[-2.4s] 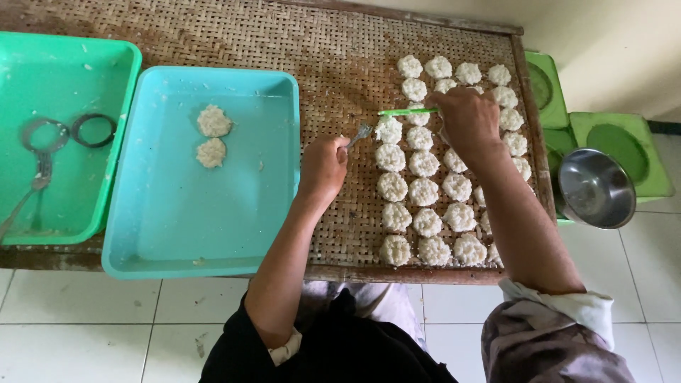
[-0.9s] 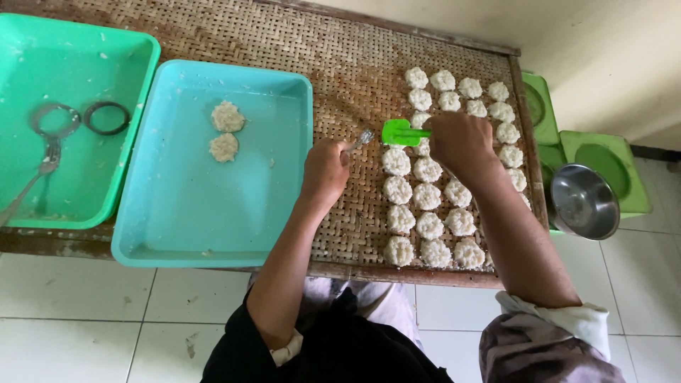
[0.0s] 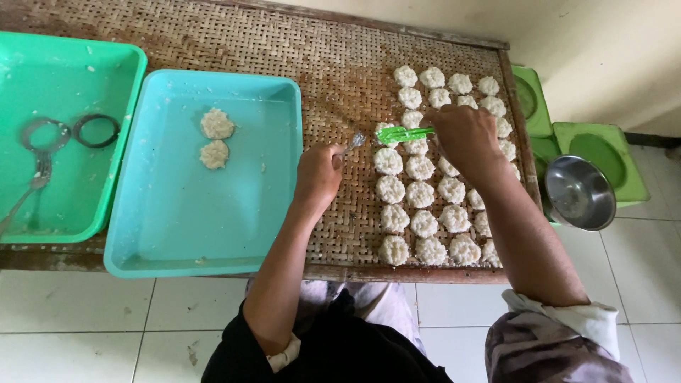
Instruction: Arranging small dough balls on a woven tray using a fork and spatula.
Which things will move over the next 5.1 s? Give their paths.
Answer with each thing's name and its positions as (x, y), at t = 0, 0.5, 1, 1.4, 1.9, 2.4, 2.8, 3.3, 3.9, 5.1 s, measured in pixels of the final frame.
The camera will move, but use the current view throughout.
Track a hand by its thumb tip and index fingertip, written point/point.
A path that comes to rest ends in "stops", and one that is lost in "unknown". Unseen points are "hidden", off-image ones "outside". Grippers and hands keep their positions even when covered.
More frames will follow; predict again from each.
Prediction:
green plastic spatula: (402, 134) (412, 140) (410, 134) (413, 133) (415, 131) (412, 130) (415, 129) (410, 137) (416, 130) (422, 140)
small metal fork: (354, 143) (357, 144) (370, 144) (377, 140) (374, 140) (376, 138) (369, 139) (372, 141) (370, 144) (391, 145)
left hand: (338, 162)/(344, 153) (341, 166)/(348, 158) (353, 163)/(357, 156) (362, 157)/(365, 150) (357, 156)/(361, 149) (363, 157)/(367, 150) (353, 159)/(358, 152) (354, 156)/(358, 150) (353, 157)/(358, 150) (377, 160)/(384, 153)
right hand: (449, 129)/(437, 128) (461, 129)/(440, 129) (451, 132)/(440, 130) (446, 138)/(439, 135) (452, 140)/(441, 134) (449, 137)/(438, 134) (450, 137)/(441, 132) (445, 145)/(435, 138) (452, 141)/(442, 137) (453, 155)/(449, 152)

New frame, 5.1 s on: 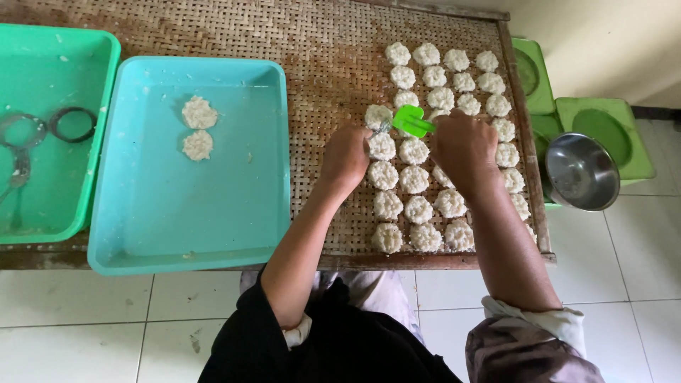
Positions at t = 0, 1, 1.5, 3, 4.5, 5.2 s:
green plastic spatula: (413, 122) (402, 111) stops
small metal fork: (380, 129) (362, 117) (365, 120) (359, 120) (357, 122) (349, 123)
left hand: (365, 146)/(373, 137) (347, 135)/(351, 127) (349, 138)/(354, 131) (344, 138)/(349, 131) (343, 145)/(346, 134) (335, 142)/(339, 133)
right hand: (446, 138)/(442, 135) (431, 126)/(423, 116) (431, 130)/(422, 122) (425, 125)/(419, 119) (434, 118)/(424, 114) (435, 121)/(425, 116)

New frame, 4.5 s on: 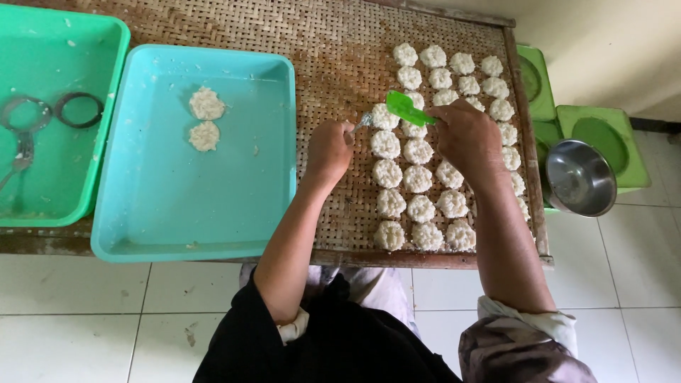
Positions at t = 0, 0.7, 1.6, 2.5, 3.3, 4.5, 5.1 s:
green plastic spatula: (409, 109) (408, 113) (399, 118) (394, 123) (403, 130) (410, 124) (424, 118)
right hand: (440, 121)/(430, 116) (441, 124)/(431, 119) (431, 122)/(419, 121) (430, 127)/(419, 124) (438, 128)/(428, 123) (444, 124)/(436, 121) (449, 138)/(442, 128)

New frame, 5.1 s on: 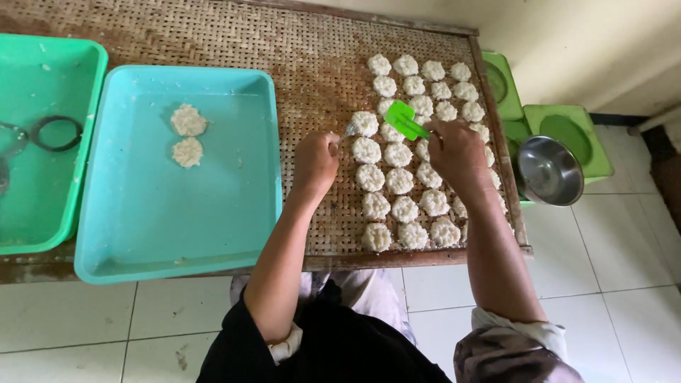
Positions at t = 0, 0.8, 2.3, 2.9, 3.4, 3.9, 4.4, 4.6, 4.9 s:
green plastic spatula: (405, 121) (395, 117) (393, 130) (396, 127) (404, 130) (402, 128) (382, 131) stops
small metal fork: (349, 131) (353, 130) (357, 126) (359, 131) (358, 126) (341, 131) (335, 131) stops
left hand: (334, 149)/(337, 142) (336, 150)/(340, 142) (341, 146)/(345, 138) (346, 149)/(349, 143) (341, 141)/(345, 134) (324, 151)/(329, 141) (315, 157)/(324, 142) stops
right hand: (430, 139)/(423, 130) (418, 133)/(412, 127) (419, 146)/(412, 140) (419, 144)/(412, 135) (429, 147)/(421, 140) (436, 144)/(423, 131) (419, 102)/(411, 117) (415, 105)/(400, 110) (424, 110)/(406, 110)

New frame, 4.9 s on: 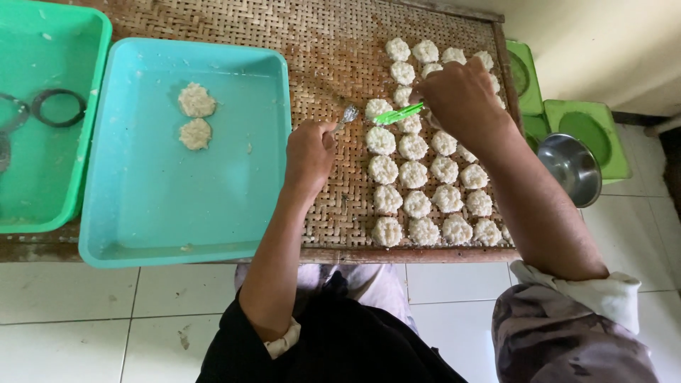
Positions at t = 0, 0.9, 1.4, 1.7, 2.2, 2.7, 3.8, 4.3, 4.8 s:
green plastic spatula: (398, 114) (382, 94) (381, 95) (392, 93) (404, 105) (408, 106) (410, 101) (416, 114) (416, 127)
small metal fork: (347, 116) (338, 113) (338, 113) (343, 117) (360, 122) (366, 122) (369, 118) (369, 124) (364, 136)
left hand: (328, 142)/(335, 126) (320, 136)/(326, 125) (319, 139)/(325, 126) (324, 143)/(331, 127) (343, 139)/(347, 132) (349, 141)/(354, 132) (350, 134)/(356, 127) (348, 141)/(354, 132) (344, 151)/(350, 143)
right hand: (441, 97)/(423, 97) (415, 77)/(403, 82) (411, 73)/(403, 80) (433, 83)/(420, 81) (441, 111)/(431, 106) (445, 113)/(433, 108) (441, 111)/(430, 104) (447, 126)/(439, 117) (450, 137)/(444, 131)

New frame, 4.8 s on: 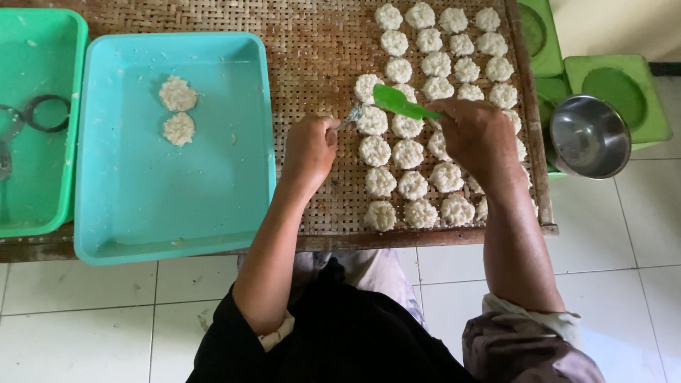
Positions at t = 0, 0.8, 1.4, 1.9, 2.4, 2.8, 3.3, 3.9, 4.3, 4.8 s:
green plastic spatula: (402, 103) (388, 99) (383, 102) (387, 100) (380, 107) (393, 108) (391, 117) (384, 99) (372, 105) (371, 107)
small metal fork: (351, 116) (341, 115) (340, 116) (339, 121) (343, 127) (351, 126) (352, 127) (339, 121) (327, 121) (328, 127)
white dough ball: (368, 88) (366, 91) (367, 90) (364, 92) (359, 95) (359, 95) (359, 95) (359, 95) (357, 94) (354, 95)
left hand: (331, 135)/(337, 125) (323, 136)/(327, 127) (323, 138)/(327, 130) (323, 145)/(329, 136) (325, 149)/(331, 138) (333, 149)/(338, 137) (332, 150)/(339, 139) (319, 146)/(325, 135) (306, 149)/(314, 133) (311, 152)/(316, 135)
right hand: (440, 111)/(434, 105) (427, 102)/(418, 98) (420, 101)/(413, 103) (427, 102)/(417, 100) (417, 102)/(411, 104) (436, 114)/(426, 108) (429, 117)/(421, 115) (423, 106)/(411, 102) (403, 92)/(413, 107) (404, 93)/(408, 107)

